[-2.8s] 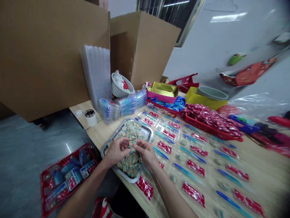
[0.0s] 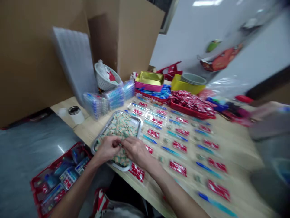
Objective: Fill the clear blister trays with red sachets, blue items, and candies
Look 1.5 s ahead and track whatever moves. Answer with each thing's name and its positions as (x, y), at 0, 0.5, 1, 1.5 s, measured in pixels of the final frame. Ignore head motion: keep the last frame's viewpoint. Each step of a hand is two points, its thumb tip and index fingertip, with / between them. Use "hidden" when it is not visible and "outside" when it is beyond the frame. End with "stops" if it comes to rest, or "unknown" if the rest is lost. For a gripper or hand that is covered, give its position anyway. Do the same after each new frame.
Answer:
left hand: (118, 146)/(121, 146) (157, 202)/(158, 206) (155, 210)/(157, 209) (154, 209)/(156, 208)
right hand: (123, 146)/(122, 150) (168, 181)/(168, 181) (164, 192)/(160, 195) (157, 187)/(157, 193)

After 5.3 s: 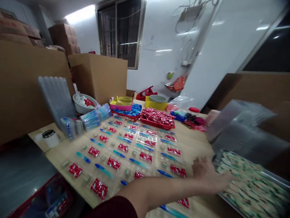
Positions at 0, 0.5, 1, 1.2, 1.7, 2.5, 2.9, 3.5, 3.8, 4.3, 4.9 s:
filled clear blister tray: (129, 203) (129, 203) (129, 203) (129, 203) (128, 202) (138, 172) (139, 176) (139, 183) (139, 183) (139, 183) hidden
filled clear blister tray: outside outside outside outside outside (173, 189) (174, 196) (180, 205) (180, 205) (180, 205) hidden
filled clear blister tray: (144, 153) (144, 153) (144, 153) (144, 153) (144, 153) (144, 153) (144, 153) (145, 153) (145, 154) (140, 158) (142, 181)
filled clear blister tray: (174, 165) (174, 165) (174, 165) (174, 165) (174, 165) (174, 165) (174, 165) (171, 165) (173, 167) (174, 167) (175, 202)

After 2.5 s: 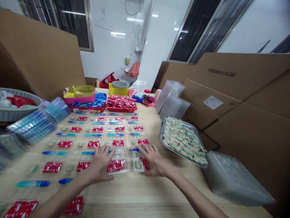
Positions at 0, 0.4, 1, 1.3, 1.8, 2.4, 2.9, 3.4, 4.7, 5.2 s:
filled clear blister tray: (113, 162) (115, 165) (115, 171) (115, 171) (115, 171) hidden hidden hidden hidden hidden
filled clear blister tray: (142, 160) (143, 164) (147, 169) (147, 169) (147, 169) hidden hidden hidden hidden hidden
filled clear blister tray: (116, 140) (116, 140) (116, 141) (117, 142) (112, 149) (118, 169) (117, 159) stops
filled clear blister tray: (140, 139) (140, 139) (138, 141) (139, 142) (140, 142) (144, 167) (148, 165) stops
filled clear blister tray: (117, 127) (117, 127) (117, 127) (117, 127) (117, 127) (117, 127) (119, 126) (119, 127) (120, 136) hidden
filled clear blister tray: (136, 127) (136, 127) (136, 127) (136, 127) (136, 127) (136, 127) (135, 126) (136, 127) (140, 133) hidden
filled clear blister tray: (116, 117) (116, 117) (116, 117) (116, 117) (116, 117) (116, 117) (116, 117) (116, 117) (120, 116) (121, 135)
filled clear blister tray: (132, 117) (132, 117) (132, 117) (132, 117) (132, 117) (132, 117) (132, 117) (132, 117) (139, 117) (138, 131)
left hand: (111, 179)/(116, 152) (114, 186)/(119, 156) (117, 151)/(119, 135) (116, 152)/(120, 136) (111, 162)/(118, 141) (117, 195)/(123, 158) (117, 133)/(118, 122) (117, 136)/(119, 123) (119, 122)/(120, 113) (118, 145)/(123, 128)
right hand: (146, 175)/(136, 147) (147, 183)/(136, 151) (139, 149)/(132, 132) (141, 150)/(133, 132) (139, 152)/(136, 131) (149, 188)/(137, 153) (138, 134)/(130, 120) (139, 134)/(132, 122) (139, 121)/(134, 111) (141, 139)/(134, 123)

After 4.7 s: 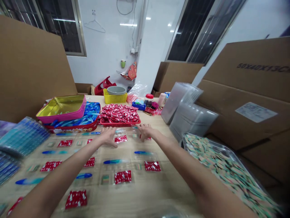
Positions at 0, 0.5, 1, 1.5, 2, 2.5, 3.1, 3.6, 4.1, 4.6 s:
filled clear blister tray: (117, 137) (120, 173) (119, 173) outside outside hidden hidden hidden hidden hidden
filled clear blister tray: (142, 134) (144, 161) (143, 157) (148, 159) outside outside outside outside outside outside
left hand: (116, 147)/(116, 131) (115, 196)/(121, 158) (112, 191)/(123, 157) outside outside outside outside outside outside outside
right hand: (144, 143)/(135, 126) (151, 178)/(137, 146) (149, 171)/(136, 143) (155, 181)/(141, 143) outside/(122, 202) outside outside outside outside outside

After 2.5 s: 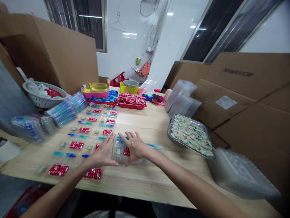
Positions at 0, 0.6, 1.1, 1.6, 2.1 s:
filled clear blister tray: (153, 151) (152, 157) (159, 163) (161, 164) (165, 167)
left hand: (117, 165)/(115, 135) (121, 163)/(118, 135) (121, 160)/(119, 135) (120, 158)/(118, 133) (163, 176)/(150, 159)
right hand: (125, 163)/(118, 133) (160, 173)/(150, 143) (169, 179)/(159, 149) (169, 181)/(161, 150) (181, 165)/(181, 158)

